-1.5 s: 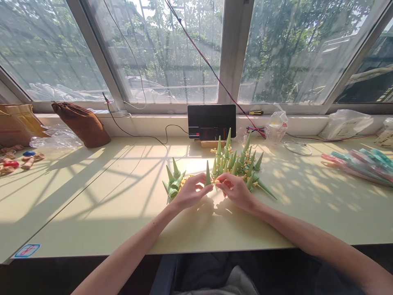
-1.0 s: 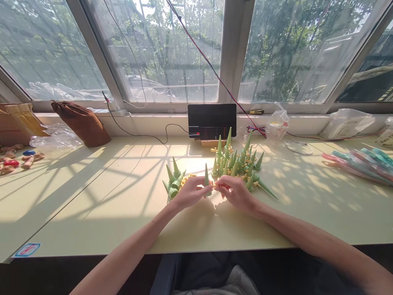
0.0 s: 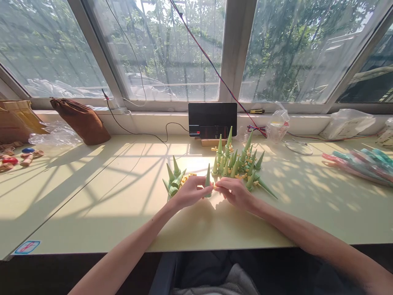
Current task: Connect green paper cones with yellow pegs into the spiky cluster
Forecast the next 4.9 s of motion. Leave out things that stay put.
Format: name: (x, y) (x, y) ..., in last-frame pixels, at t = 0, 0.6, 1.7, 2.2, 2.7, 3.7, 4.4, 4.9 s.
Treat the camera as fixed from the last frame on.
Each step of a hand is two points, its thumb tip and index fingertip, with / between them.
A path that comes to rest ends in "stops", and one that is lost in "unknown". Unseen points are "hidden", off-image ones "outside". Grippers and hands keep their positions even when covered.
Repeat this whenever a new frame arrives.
green paper cone: (208, 179) (208, 178) (209, 179) (210, 181) (209, 182) (212, 187) (223, 177) (224, 173)
left hand: (214, 188)/(214, 193) (216, 188)/(217, 190) (214, 187)/(217, 189) (213, 186)/(213, 189) (213, 186)/(212, 190) (215, 191)/(210, 197) (210, 183)/(211, 186) (194, 169)/(196, 167)
right hand: (217, 187)/(218, 195) (216, 188)/(216, 190) (217, 186)/(221, 194) (217, 185)/(226, 193) (217, 185)/(227, 193) (217, 187)/(214, 182) (225, 170)/(225, 177) (224, 171)/(224, 166)

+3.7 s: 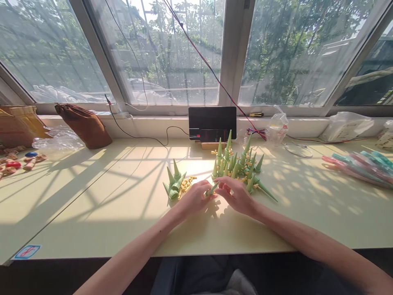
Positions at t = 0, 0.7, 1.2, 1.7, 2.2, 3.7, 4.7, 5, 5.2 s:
green paper cone: (212, 190) (223, 180) (224, 175) stops
green paper cone: (171, 177) (171, 177) (171, 177) (172, 174) (173, 172) (200, 180) (202, 182) (202, 182) (194, 174)
left hand: (216, 194)/(210, 200) (210, 187)/(211, 189) (194, 172)/(197, 171) (174, 166)/(169, 162) (177, 172)/(174, 180) (205, 180)/(198, 190) (208, 184)/(195, 194) (208, 184)/(198, 194) (201, 172)/(192, 184)
right hand: (217, 190)/(214, 185) (225, 173)/(225, 180) (224, 174)/(224, 169) (217, 193)/(215, 197) (217, 191)/(226, 201) (216, 192)/(213, 192) (216, 197)/(211, 201) (217, 195)/(210, 193) (213, 203)/(203, 198)

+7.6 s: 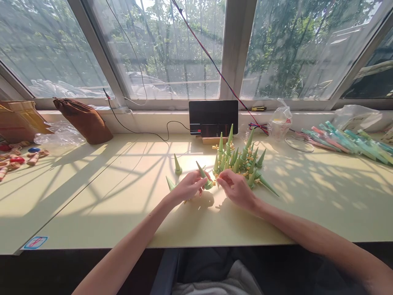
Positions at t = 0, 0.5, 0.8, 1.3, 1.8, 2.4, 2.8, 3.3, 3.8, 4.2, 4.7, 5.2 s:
green paper cone: (204, 176) (207, 180) (207, 180) (206, 179) (207, 180) (209, 183) (210, 183) (216, 173) (211, 176) (212, 168) (214, 165) (214, 166)
yellow peg: (214, 182) (214, 183) (213, 183) (212, 182) (212, 182) (214, 186) (215, 185) (221, 173) (218, 172) (219, 164) (221, 164) (220, 169)
left hand: (211, 177)/(211, 181) (213, 180)/(213, 181) (213, 180)/(214, 182) (213, 179)/(215, 181) (212, 181)/(214, 183) (211, 186)/(215, 188) (209, 187)/(214, 184) (204, 168)/(204, 171) (211, 173)/(211, 168) (213, 163)/(210, 158) (216, 164)/(216, 155) (215, 168)/(216, 159)
right hand: (219, 180)/(221, 182) (219, 181)/(218, 183) (219, 182)/(217, 184) (217, 183)/(215, 184) (216, 184)/(215, 187) (216, 185)/(220, 195) (216, 185)/(221, 193) (224, 174)/(223, 178) (223, 173)/(220, 175) (223, 167)/(221, 167) (227, 169)/(222, 168) (227, 174)/(221, 173)

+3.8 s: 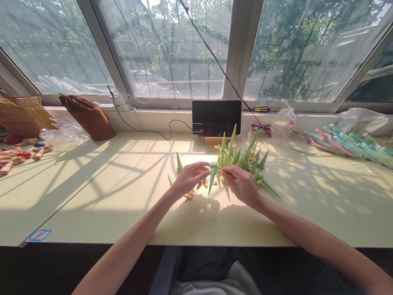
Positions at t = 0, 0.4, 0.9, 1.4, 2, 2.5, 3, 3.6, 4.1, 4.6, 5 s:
green paper cone: (212, 175) (213, 168) (216, 165) (216, 166) (216, 166) (217, 166) (218, 167) (218, 168) (218, 169) (218, 171) (214, 182)
yellow peg: (219, 172) (221, 164) (223, 164) (222, 169) (222, 170) (223, 171) (223, 172) (222, 172) (223, 172) (224, 172) (220, 176)
left hand: (213, 172)/(212, 167) (214, 163)/(212, 157) (217, 164)/(217, 155) (216, 168)/(218, 159) (217, 168)/(218, 162) (216, 168)/(219, 160) (216, 168)/(219, 159) (216, 170)/(220, 161) (217, 172)/(220, 163) (218, 171)/(219, 162) (218, 175)/(217, 169)
right hand: (225, 173)/(221, 175) (225, 168)/(222, 167) (228, 169)/(223, 168) (228, 174)/(223, 173) (228, 175)/(223, 174) (228, 175)/(223, 174) (228, 175)/(223, 174) (228, 174)/(225, 176) (227, 172)/(227, 179) (227, 170)/(229, 181) (223, 171)/(228, 186)

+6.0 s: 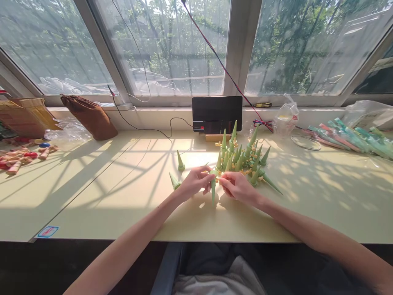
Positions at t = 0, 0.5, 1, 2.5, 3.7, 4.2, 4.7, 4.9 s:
right hand: (219, 178)/(226, 189) (221, 177)/(228, 185) (223, 177)/(233, 185) (220, 175)/(229, 185) (222, 179)/(233, 186) (221, 179)/(232, 187) (219, 178)/(226, 187) (219, 179)/(226, 187)

